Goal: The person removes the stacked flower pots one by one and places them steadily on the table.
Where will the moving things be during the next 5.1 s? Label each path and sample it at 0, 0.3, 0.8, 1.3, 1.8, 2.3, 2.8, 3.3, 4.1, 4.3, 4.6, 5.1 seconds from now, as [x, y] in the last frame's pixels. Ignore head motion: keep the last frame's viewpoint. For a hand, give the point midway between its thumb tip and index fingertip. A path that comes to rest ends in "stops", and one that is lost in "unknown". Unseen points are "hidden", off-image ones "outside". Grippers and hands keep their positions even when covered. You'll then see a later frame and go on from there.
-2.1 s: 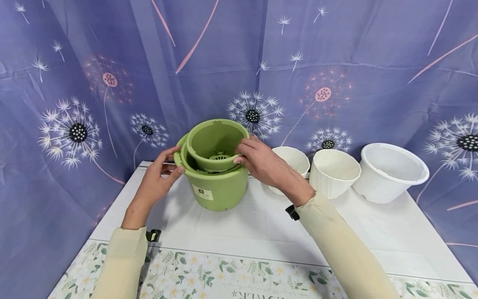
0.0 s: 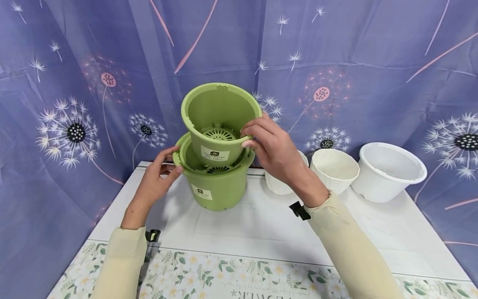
small green plastic flower pot: [220, 125] [225, 123] [234, 123] [245, 123] [255, 128] [263, 140] [269, 150] [278, 159] [291, 173] [293, 177] [294, 180] [295, 188]
right hand: [244, 141] [251, 139] [261, 142] [273, 146] [283, 155] [293, 167] [298, 177] [312, 189] [325, 201] [326, 204] [326, 206] [325, 212]

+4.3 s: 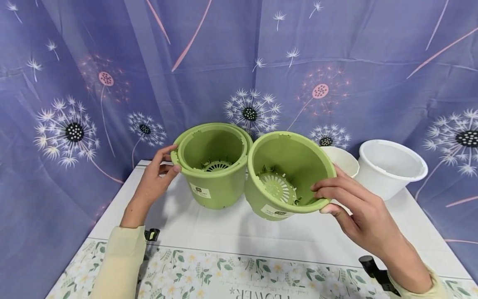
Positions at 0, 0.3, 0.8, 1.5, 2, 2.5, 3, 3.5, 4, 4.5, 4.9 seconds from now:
small green plastic flower pot: [289, 175] [290, 178] [292, 187] [287, 198] [284, 203] [283, 208] [283, 210] stops
right hand: [323, 203] [322, 205] [321, 211] [316, 217] [312, 222] stops

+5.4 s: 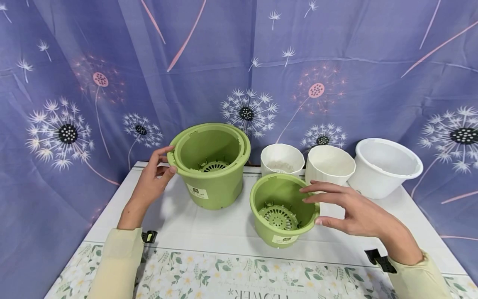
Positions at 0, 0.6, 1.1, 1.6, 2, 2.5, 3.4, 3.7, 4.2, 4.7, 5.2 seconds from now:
right hand: [312, 213] [313, 201] [309, 198] [306, 194] [302, 188] [291, 182] [269, 173] [261, 169] [251, 163] [244, 163] [240, 163]

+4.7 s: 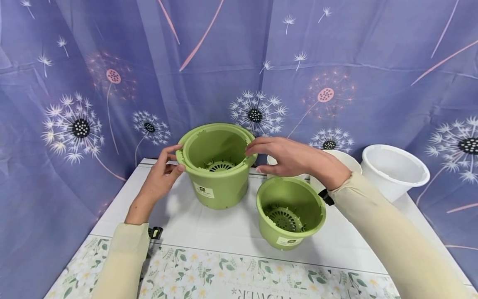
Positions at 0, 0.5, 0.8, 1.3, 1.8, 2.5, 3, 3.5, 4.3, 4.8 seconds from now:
right hand: [253, 164] [248, 164] [247, 164] [243, 167] [241, 167] [240, 168] [240, 167] [241, 168] [248, 171] [249, 169]

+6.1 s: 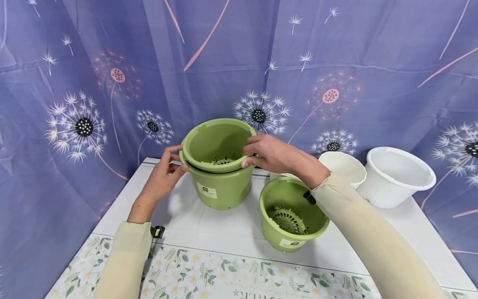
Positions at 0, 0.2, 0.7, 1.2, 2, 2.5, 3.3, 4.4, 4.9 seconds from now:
medium green plastic flower pot: [220, 147] [220, 146] [220, 143] [220, 141] [221, 138] [223, 135] [228, 126] [254, 111] [273, 109]
right hand: [246, 165] [246, 163] [247, 160] [249, 156] [249, 150] [249, 144] [255, 132] [283, 121] [303, 118]

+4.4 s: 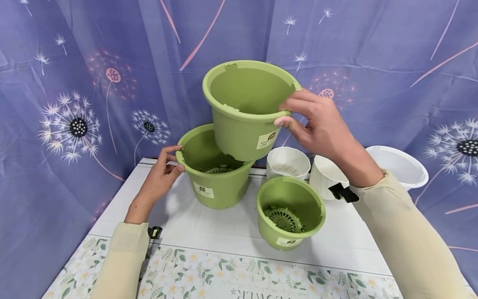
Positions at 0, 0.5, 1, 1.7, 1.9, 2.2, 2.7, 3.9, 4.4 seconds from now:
medium green plastic flower pot: [250, 110] [269, 108] [288, 109] [318, 115] [329, 118] [343, 123] [364, 133] [393, 167] hidden
right hand: [278, 120] [298, 117] [317, 120] [350, 131] [358, 134] [374, 141] [399, 155] [441, 196] unknown

